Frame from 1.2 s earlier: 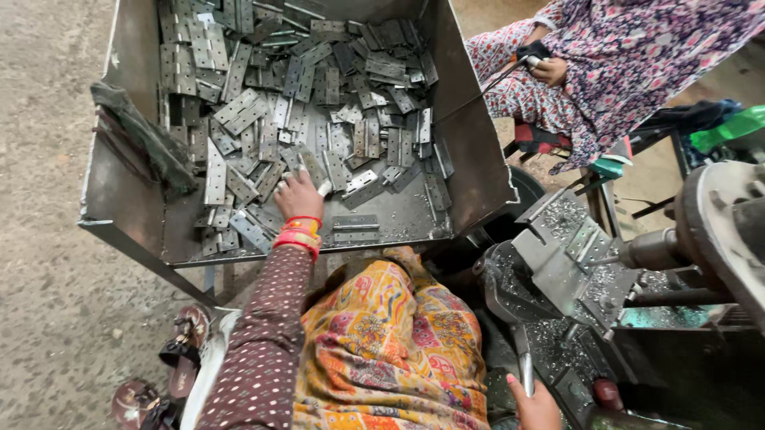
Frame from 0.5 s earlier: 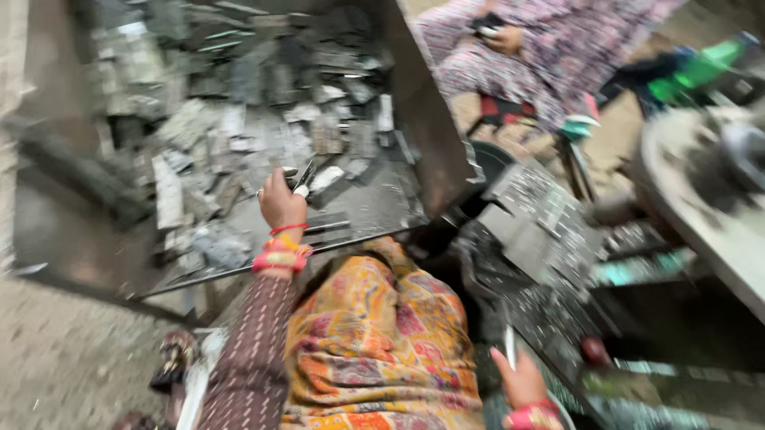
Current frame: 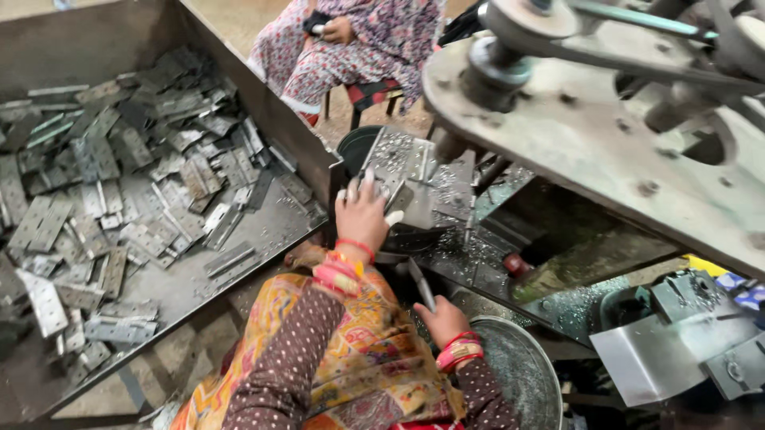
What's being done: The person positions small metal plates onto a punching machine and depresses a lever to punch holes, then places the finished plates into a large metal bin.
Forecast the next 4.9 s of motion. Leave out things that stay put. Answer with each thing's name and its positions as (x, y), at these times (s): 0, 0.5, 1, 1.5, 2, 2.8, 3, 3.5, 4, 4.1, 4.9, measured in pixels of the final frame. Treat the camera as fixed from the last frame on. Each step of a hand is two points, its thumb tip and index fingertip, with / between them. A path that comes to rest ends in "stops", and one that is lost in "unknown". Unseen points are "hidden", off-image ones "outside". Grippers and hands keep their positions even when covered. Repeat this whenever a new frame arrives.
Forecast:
small metal hinge plate: (387, 198) (420, 198) (423, 185) (425, 192) (424, 194) (426, 174) (421, 174) (421, 162) (419, 221) (420, 234) (421, 208)
metal machine lever handle: (423, 287) (421, 290) (419, 295) (419, 295) (421, 292) (416, 299) (415, 306) (412, 304) (421, 294) stops
left hand: (393, 210)/(385, 189) (413, 217)/(409, 200) (410, 197)/(410, 188) (412, 207)/(410, 195) (411, 208)/(411, 200) (414, 197)/(414, 191) (411, 203)/(413, 196) (414, 190)/(416, 183) (410, 243)/(410, 229) (409, 245)/(411, 233) (412, 227)/(407, 207)
right hand: (417, 305)/(434, 310) (414, 308)/(434, 312) (412, 313)/(424, 317) (413, 314)/(429, 317) (414, 315)/(431, 319) (411, 319)/(426, 323) (409, 327)/(421, 329) (406, 325)/(419, 328) (412, 309)/(430, 315) stops

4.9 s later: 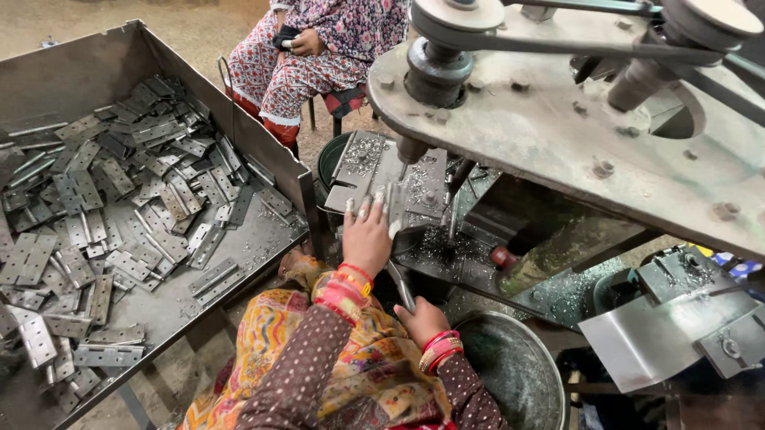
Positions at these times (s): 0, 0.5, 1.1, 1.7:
small metal hinge plate: (393, 205) (387, 189) (386, 192) (390, 178)
metal machine lever handle: (403, 289) (401, 296) stops
left hand: (386, 225)/(379, 206) (385, 207)/(382, 198) stops

